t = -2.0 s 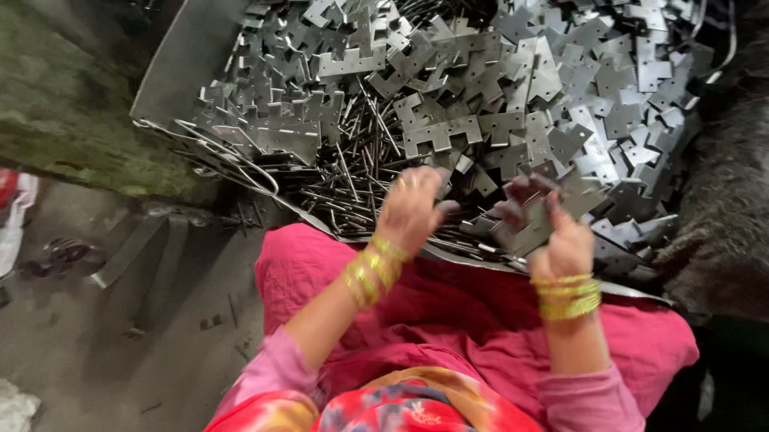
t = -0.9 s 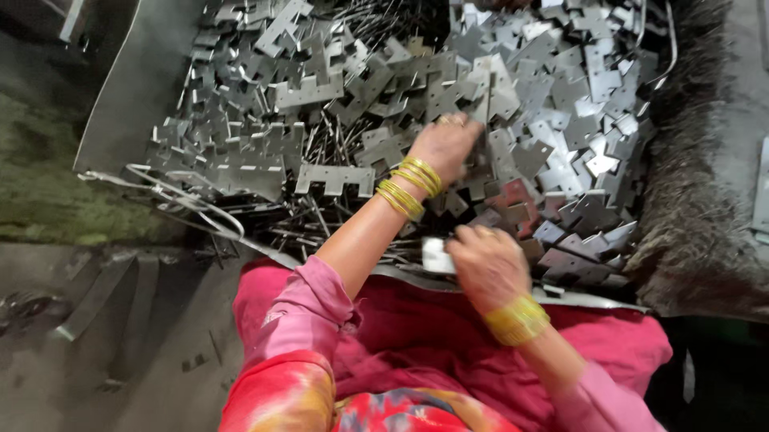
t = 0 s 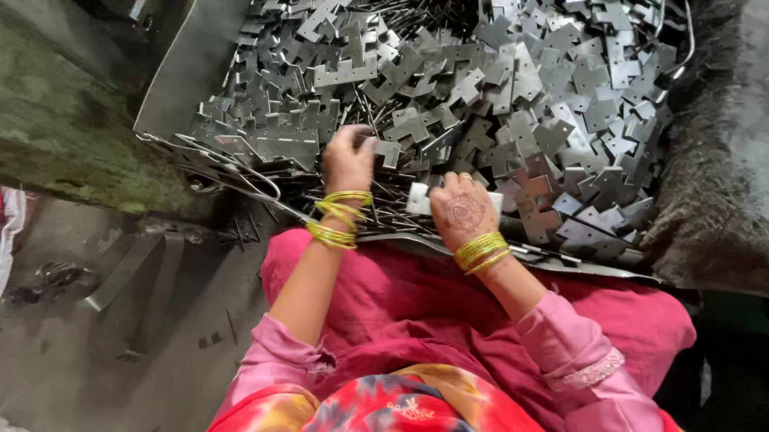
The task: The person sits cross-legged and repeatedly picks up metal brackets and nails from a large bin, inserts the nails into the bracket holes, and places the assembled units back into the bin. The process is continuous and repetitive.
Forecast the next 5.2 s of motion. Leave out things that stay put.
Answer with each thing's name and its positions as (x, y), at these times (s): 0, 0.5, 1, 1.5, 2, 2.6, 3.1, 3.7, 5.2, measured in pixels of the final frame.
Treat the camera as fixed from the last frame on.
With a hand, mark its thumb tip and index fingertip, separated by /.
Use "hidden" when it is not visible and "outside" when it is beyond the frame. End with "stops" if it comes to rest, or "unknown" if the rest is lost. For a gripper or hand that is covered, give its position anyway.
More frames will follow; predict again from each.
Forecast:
steel hinge leaf with knuckles: (452, 202) (497, 182) (440, 210) (432, 212) (461, 195) (506, 212) (451, 206) (473, 222) outside
notched steel hinge leaf: (370, 150) (426, 102) hidden hidden hidden hidden hidden hidden hidden
flat notched steel hinge plate: hidden hidden (354, 161) (360, 158) (377, 155) (494, 209) (464, 215) (481, 226) outside
left hand: (375, 140)/(369, 131) (405, 128)/(391, 124) (353, 181)/(350, 172) (339, 158)/(340, 151) (356, 139)/(359, 134) (497, 177)/(499, 169) (440, 214)/(444, 206) (447, 234)/(440, 219) (368, 135)/(364, 130)
right hand: (441, 204)/(444, 204) (484, 190)/(489, 184) (432, 214)/(435, 212) (422, 212)/(424, 211) (449, 183)/(441, 180) (542, 193)/(495, 181) (467, 178)/(446, 173) (500, 207)/(470, 200) outside

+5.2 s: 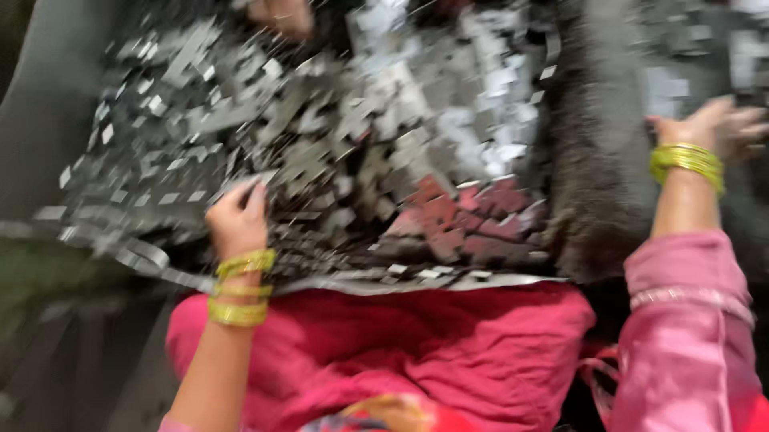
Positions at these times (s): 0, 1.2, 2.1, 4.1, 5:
steel hinge leaf with knuckles: (246, 188) (352, 221) (408, 267) (340, 287) (391, 206)
flat notched steel hinge plate: hidden (290, 176) (366, 250) (279, 203) hidden
left hand: (262, 182)/(259, 175) (267, 185)/(270, 179) (379, 216)/(382, 202) (283, 195)/(277, 189) (266, 166)/(267, 159)
right hand: (649, 111)/(674, 104) (342, 218)/(347, 220) (409, 245)/(394, 236) (353, 270)/(335, 267) (397, 230)/(388, 226)

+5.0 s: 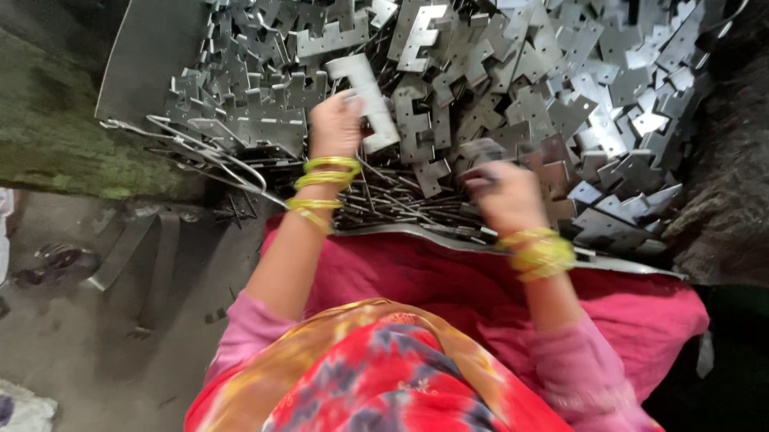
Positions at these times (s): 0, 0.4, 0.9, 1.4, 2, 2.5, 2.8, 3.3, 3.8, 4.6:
steel hinge leaf with knuckles: (487, 162) (450, 205) (535, 229) (453, 224) (552, 221) (704, 163) hidden hidden hidden hidden
steel hinge leaf with knuckles: (364, 102) (350, 130) (334, 163) stops
flat notched steel hinge plate: hidden hidden (433, 130) (461, 227) (542, 228) (704, 163) hidden hidden hidden hidden
steel hinge leaf with knuckles: hidden hidden hidden hidden hidden hidden (413, 136) (455, 169) (480, 202) (500, 203)
flat notched steel hinge plate: hidden hidden hidden hidden hidden hidden hidden hidden (474, 139) (474, 190)
steel nail: hidden hidden (510, 231) (435, 222) hidden hidden hidden hidden hidden hidden
left hand: (365, 100)/(364, 93) (364, 130)/(345, 129) (432, 170)/(431, 170) (429, 237)/(417, 222) (482, 195)/(484, 186) (424, 146)/(428, 130) (389, 136)/(388, 116) (365, 137)/(371, 132) (463, 136)/(459, 124) (471, 164)/(470, 145)
right hand: (488, 189)/(479, 183) (442, 206)/(443, 205) (534, 201)/(523, 195) (498, 213)/(449, 197) (573, 235)/(571, 219) (685, 188)/(705, 169) (541, 160)/(544, 126) (450, 179)/(440, 169) (481, 211)/(475, 197) (501, 183)/(488, 168)

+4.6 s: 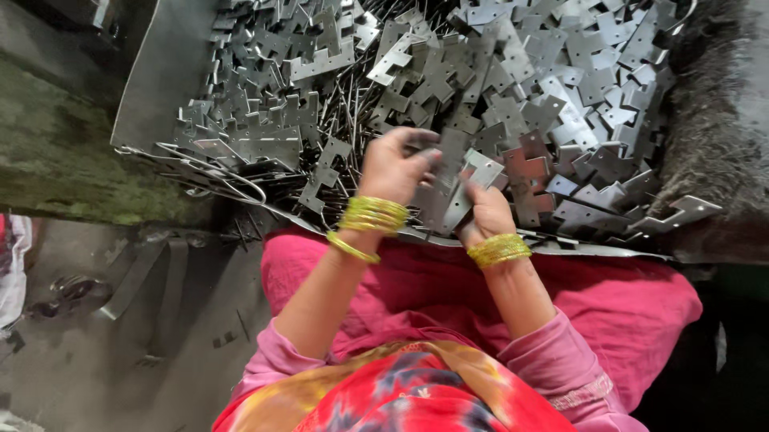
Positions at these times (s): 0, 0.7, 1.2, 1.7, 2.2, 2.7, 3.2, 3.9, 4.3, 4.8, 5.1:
steel hinge leaf with knuckles: (324, 173) (324, 173) (324, 173) (324, 173) (324, 173) (324, 173) (324, 173) (324, 173) (324, 173) (352, 169) (371, 166)
steel hinge leaf with knuckles: (471, 190) (461, 204) (719, 204) (738, 118) hidden hidden hidden hidden hidden hidden hidden
flat notched steel hinge plate: (442, 178) (465, 207) (686, 189) (621, 150) hidden hidden hidden hidden hidden hidden hidden
steel hinge leaf with knuckles: hidden hidden hidden hidden (421, 174) (497, 179) (549, 156) (438, 177) (404, 193) (519, 183) outside
flat notched steel hinge plate: hidden hidden hidden hidden hidden hidden (412, 118) (376, 156) (409, 194) (506, 180) outside
steel nail: hidden hidden hidden hidden hidden (452, 168) (487, 132) (423, 176) (390, 177) hidden hidden
left hand: (437, 152)/(435, 136) (433, 219)/(424, 187) (683, 187)/(676, 170) (611, 119)/(617, 121) (327, 159)/(333, 155) (424, 163)/(410, 152) (390, 130)/(383, 128) (357, 130)/(362, 119) (385, 190)/(370, 171) (379, 181)/(370, 174) (307, 162)/(292, 146)
right hand: (469, 170)/(457, 158) (457, 186)/(449, 180) (731, 230)/(738, 213) (717, 142)/(744, 117) (424, 174)/(427, 168) (494, 192)/(496, 175) (510, 163)/(512, 158) (440, 145)/(420, 148) (404, 172)/(395, 165) (538, 195)/(541, 183) outside

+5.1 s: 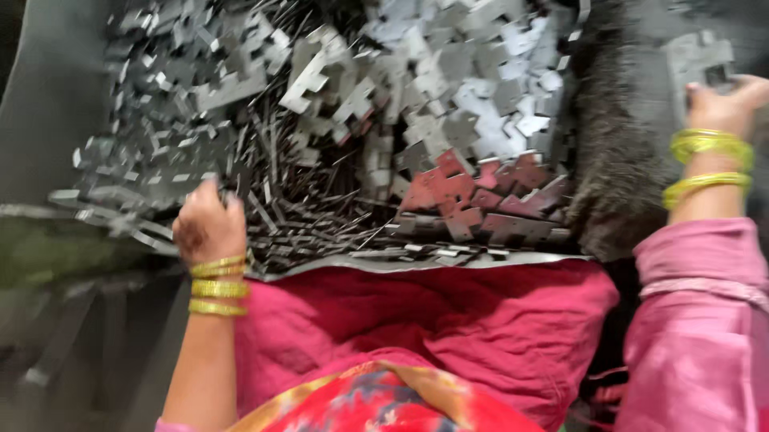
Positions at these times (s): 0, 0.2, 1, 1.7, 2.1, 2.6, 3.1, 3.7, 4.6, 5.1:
steel hinge leaf with knuckles: (315, 187) (330, 186) (410, 198) (409, 222) (382, 212) (408, 212) (644, 81) hidden hidden hidden
flat notched steel hinge plate: hidden hidden (338, 137) (333, 172) (382, 214) (405, 213) (644, 81) hidden hidden hidden
steel hinge leaf with knuckles: hidden hidden hidden hidden hidden hidden hidden (351, 147) (443, 224) (408, 208)
flat notched steel hinge plate: hidden hidden hidden hidden hidden hidden hidden hidden (355, 116) (389, 209)
steel nail: hidden hidden hidden (381, 244) (359, 215) hidden hidden hidden hidden hidden
left hand: (241, 197)/(222, 181) (298, 190)/(279, 162) (329, 137)/(327, 130) (325, 187)/(320, 176) (357, 235)/(342, 223) (311, 159)/(311, 154) (181, 190)/(183, 180) (239, 207)/(250, 199) (350, 133)/(351, 131) (359, 197)/(358, 184)

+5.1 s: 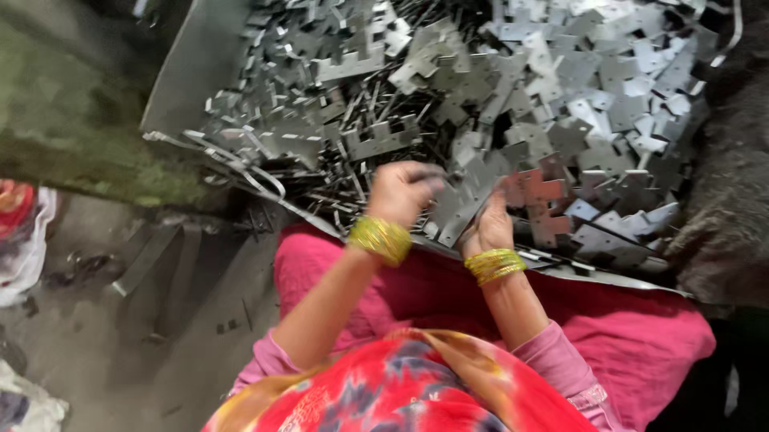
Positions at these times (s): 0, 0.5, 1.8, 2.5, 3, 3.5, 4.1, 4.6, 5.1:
steel hinge leaf with knuckles: (478, 204) (465, 219) hidden hidden hidden hidden hidden hidden hidden
flat notched steel hinge plate: (463, 199) (459, 227) hidden hidden hidden hidden hidden hidden hidden
steel hinge leaf with knuckles: (382, 138) (382, 138) (450, 155) (525, 191) (461, 191) (443, 196) (430, 210) (486, 216) outside
flat notched steel hinge plate: hidden hidden hidden (421, 128) (431, 200) (454, 200) (442, 209) (487, 220) outside
left hand: (436, 181)/(438, 170) (444, 216)/(449, 207) (390, 134)/(387, 125) (401, 148)/(401, 135) (424, 176)/(439, 152) (432, 217)/(425, 209) (422, 220)/(413, 212) (333, 156)/(329, 160) (337, 141)/(334, 122)
right hand: (496, 184)/(471, 176) (488, 226)/(489, 197) (453, 158)/(455, 161) (543, 165)/(534, 163) (474, 171)/(444, 175) (450, 176)/(443, 178) (453, 186)/(440, 185) (506, 229)/(504, 215) outside

